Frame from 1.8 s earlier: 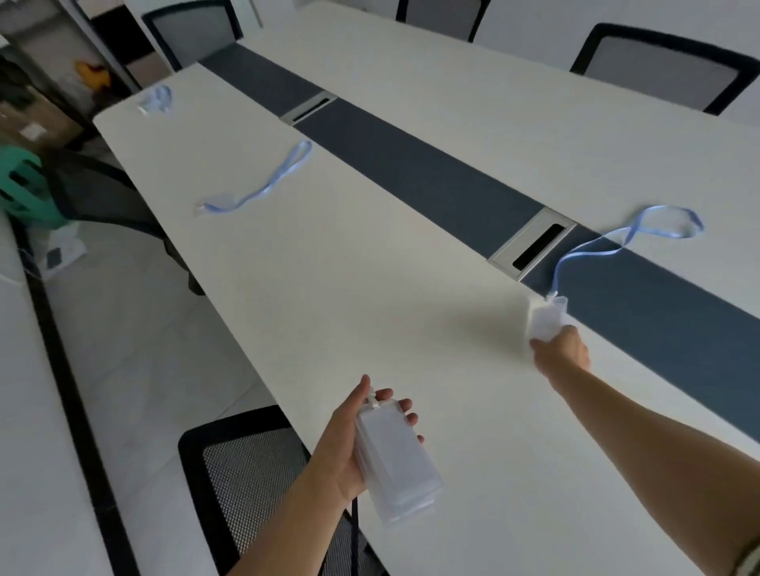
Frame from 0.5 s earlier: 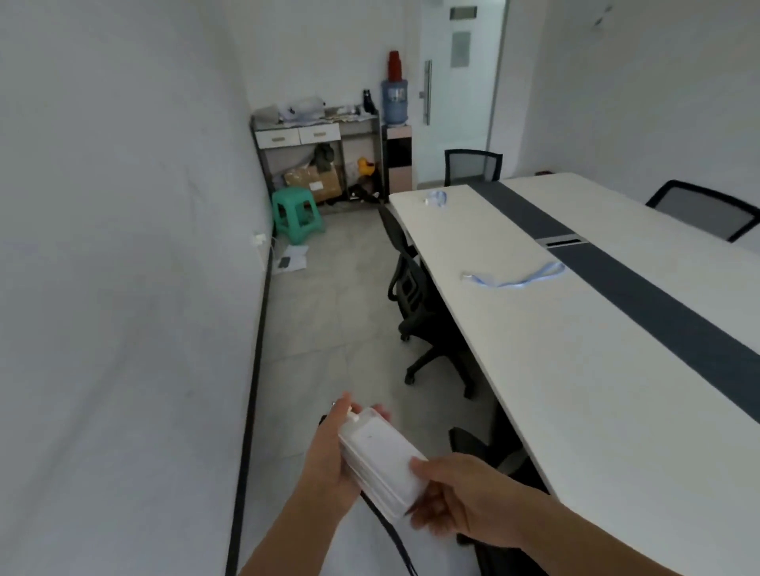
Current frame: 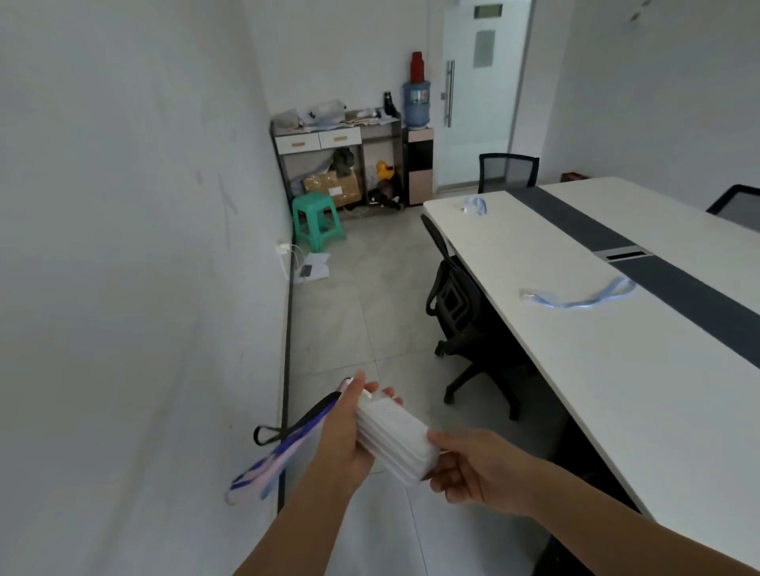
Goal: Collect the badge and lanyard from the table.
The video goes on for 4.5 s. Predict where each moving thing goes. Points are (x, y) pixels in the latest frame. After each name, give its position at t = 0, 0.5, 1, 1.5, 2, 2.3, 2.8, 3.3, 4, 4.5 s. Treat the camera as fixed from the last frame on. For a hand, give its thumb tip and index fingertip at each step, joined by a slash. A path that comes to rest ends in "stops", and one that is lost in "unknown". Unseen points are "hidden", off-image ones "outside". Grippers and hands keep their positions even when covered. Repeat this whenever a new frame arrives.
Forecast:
stack of badges with lanyards: (394, 437) (426, 294) (467, 242) (487, 238) (489, 237) (486, 228) (465, 225) (428, 213) (370, 191) (366, 173)
badge with blue lanyard: (538, 296) (538, 296) (538, 296) (538, 296) (538, 281) (540, 247) (479, 183) (433, 208) (372, 191) hidden
left hand: (372, 376)/(379, 388) (414, 260)/(418, 270) (465, 214)/(466, 225) (494, 214)/(489, 225) (491, 219)/(490, 226) (487, 211)/(488, 216) (461, 197)/(466, 211) (422, 199)/(425, 198) (363, 176)/(365, 179) (360, 156)/(360, 163)
right hand: (427, 437)/(417, 461) (445, 294)/(440, 309) (510, 267)/(509, 274) (558, 284)/(561, 288) (546, 279)/(549, 280) (546, 246)/(545, 243) (487, 183)/(483, 180) (439, 210)/(435, 203) (381, 189)/(377, 193) (388, 174)/(385, 180)

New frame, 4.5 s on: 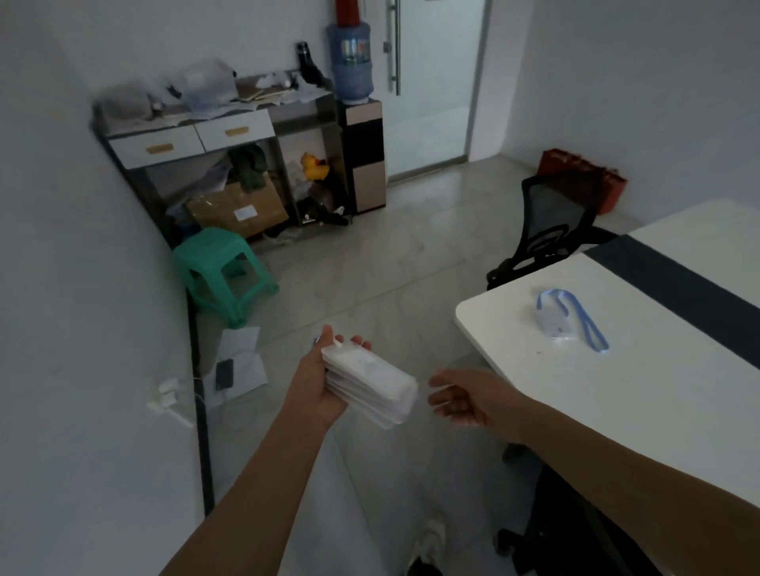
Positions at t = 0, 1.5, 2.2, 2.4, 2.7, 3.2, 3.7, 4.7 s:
stack of badges with lanyards: (369, 385) (424, 275) (397, 263) (391, 259) (375, 239) (318, 201) (290, 145) (248, 60)
badge with blue lanyard: (555, 322) (474, 215) (419, 235) (415, 246) (385, 241) hidden hidden hidden
left hand: (337, 328)/(338, 340) (425, 248)/(417, 245) (382, 228)/(394, 228) (374, 229)/(378, 226) (353, 214)/(360, 214) (302, 182)/(308, 177) (273, 135)/(276, 137) (209, 58)/(208, 60)
right hand: (436, 372)/(428, 387) (482, 215)/(487, 213) (415, 231)/(409, 219) (426, 246)/(409, 227) (410, 235)/(405, 227) (333, 197)/(339, 195) (298, 136)/(298, 139) (250, 51)/(250, 53)

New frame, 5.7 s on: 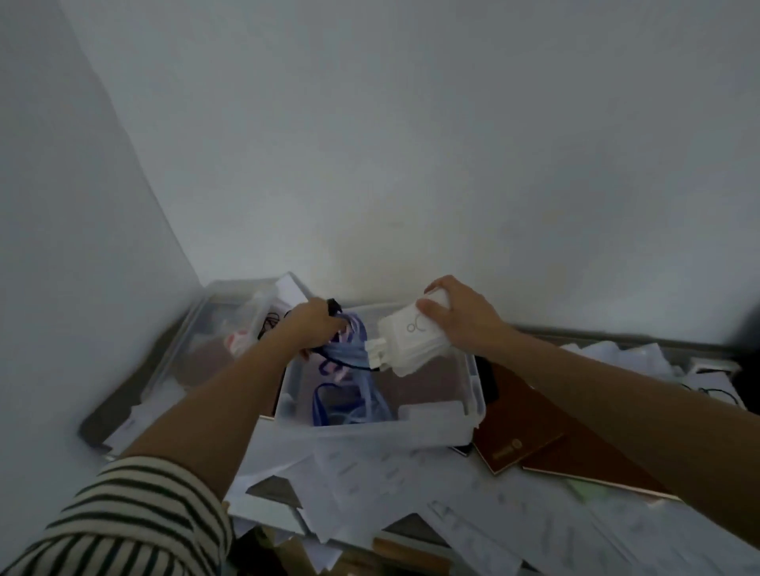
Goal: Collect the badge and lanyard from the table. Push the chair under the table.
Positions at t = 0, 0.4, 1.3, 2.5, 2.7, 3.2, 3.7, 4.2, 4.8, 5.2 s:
stack of badges with lanyards: (412, 336) (406, 404) (433, 420) hidden hidden hidden hidden hidden hidden hidden
left hand: (342, 318)/(330, 330) (355, 392)/(340, 384) (394, 405)/(382, 412) outside unknown
right hand: (420, 296)/(426, 290) (396, 375)/(398, 360) (466, 352)/(474, 334) unknown

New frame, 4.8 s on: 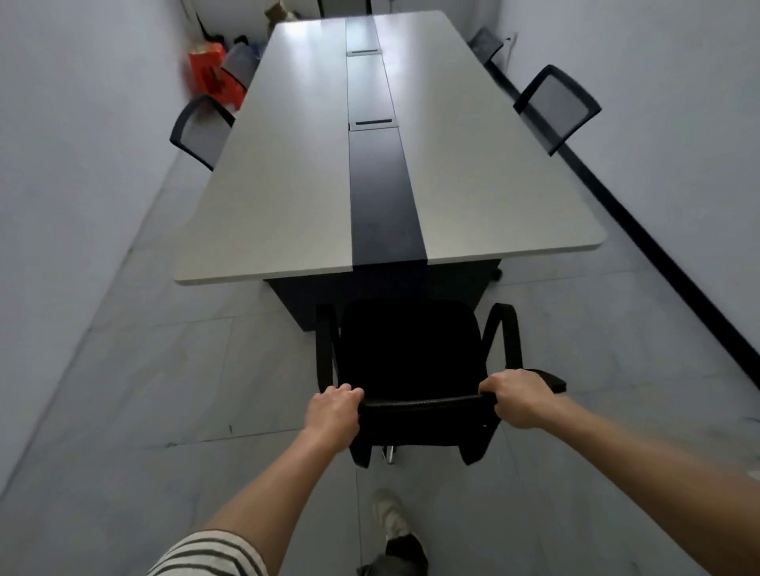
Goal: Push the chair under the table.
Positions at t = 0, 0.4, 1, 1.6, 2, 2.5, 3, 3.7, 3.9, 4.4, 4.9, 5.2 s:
black mesh office chair: (418, 382) (456, 478) (469, 500) (418, 377) (414, 342) (409, 325) stops
left hand: (352, 404)/(358, 397) (390, 548)/(393, 533) (412, 563)/(407, 547) (355, 386)/(351, 385) (352, 344)/(356, 340) (305, 338)/(300, 340) (61, 390)/(63, 392) outside outside outside (83, 123)/(90, 126) (125, 97)/(132, 101)
right hand: (498, 397)/(480, 398) (569, 542)/(554, 544) (578, 574)/(554, 559) (475, 389)/(461, 385) (463, 331)/(455, 329) (401, 323)/(396, 309) (190, 314)/(189, 311) (71, 247)/(77, 248) (50, 214)/(57, 216) (74, 157)/(82, 159) (152, 112)/(163, 111) (174, 113)/(198, 114)

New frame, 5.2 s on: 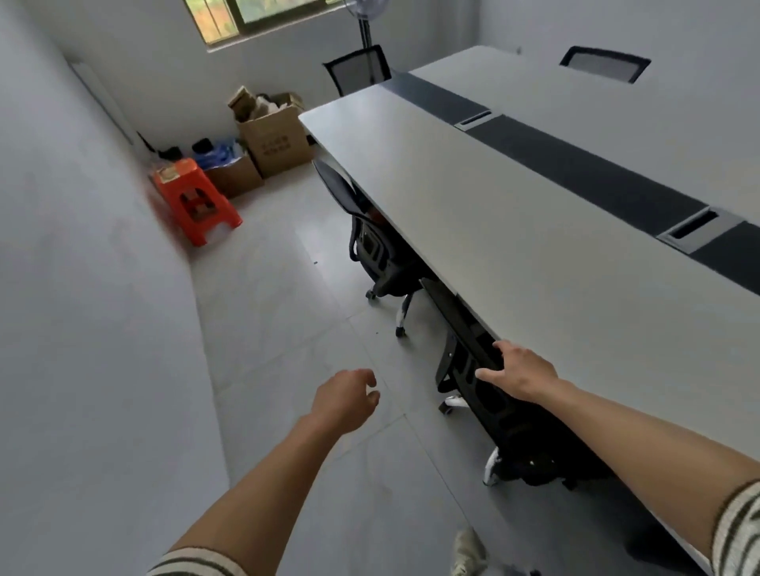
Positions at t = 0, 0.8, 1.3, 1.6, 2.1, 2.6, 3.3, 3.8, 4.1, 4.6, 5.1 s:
black mesh office chair: (499, 392) (450, 420) (378, 494) (360, 506) (380, 491) (412, 481) (404, 505) (385, 505) (386, 499) stops
badge with black lanyard: hidden (381, 454) (381, 454) (381, 454) (381, 454) (381, 454) (407, 409) (302, 389) (233, 353) (315, 358) (316, 360)
left hand: (378, 388)/(373, 380) (368, 393)/(393, 388) (280, 470)/(319, 464) (250, 507)/(300, 476) (353, 376)/(356, 371) (372, 382)/(368, 383) (349, 409)/(354, 408) (326, 396)/(338, 399) (330, 377)/(347, 386) (333, 345)/(354, 342) (338, 322)/(345, 323)
right hand: (477, 370)/(496, 343) (414, 476)/(417, 436) (311, 574)/(334, 522) outside/(328, 534) (404, 450)/(417, 449) (400, 453)/(413, 449) (406, 427)/(398, 422) (350, 377)/(330, 380) (321, 330)/(277, 328) (395, 389)/(358, 387) (325, 394)/(348, 377)

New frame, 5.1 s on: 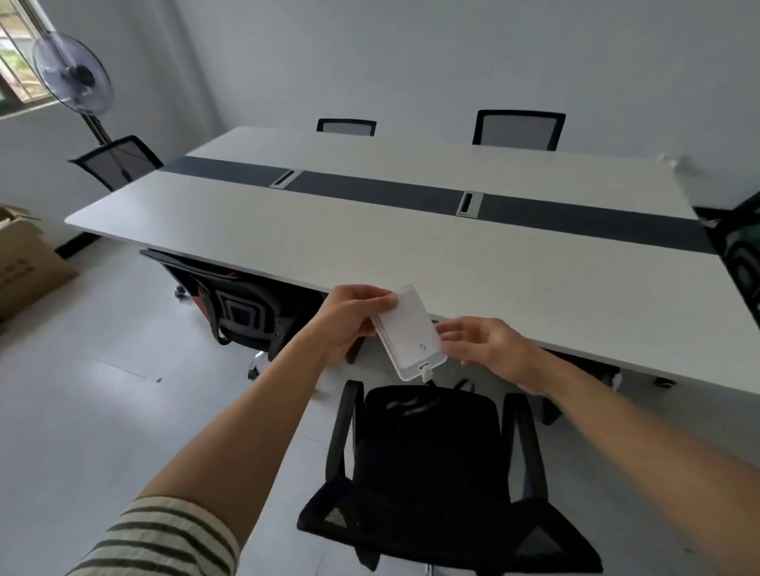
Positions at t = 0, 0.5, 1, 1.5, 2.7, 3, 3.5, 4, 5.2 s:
black mesh office chair: (437, 487) (437, 487) (437, 487) (436, 478) (426, 377) (412, 358) stops
black mesh office chair: (237, 306) (237, 306) (237, 306) (237, 306) (237, 306) (237, 306) (237, 306) (237, 303) (242, 341)
badge with black lanyard: (407, 333) (396, 325) (357, 414) (364, 452) (382, 279) (332, 254) (130, 266) (45, 285) (87, 280)
left hand: (396, 302)/(397, 303) (388, 308)/(393, 309) (366, 406)/(367, 412) (369, 442)/(351, 454) (384, 271)/(375, 281) (334, 246)/(335, 255) (115, 250)/(146, 256) (75, 280)/(71, 280) (95, 291)/(94, 292)
right hand: (437, 346)/(430, 335) (431, 355)/(425, 363) (495, 557)/(484, 501) (509, 531)/(495, 496) (466, 340)/(468, 331) (427, 314)/(426, 300) (273, 276)/(280, 274) (186, 264)/(197, 259) (160, 320)/(161, 309)

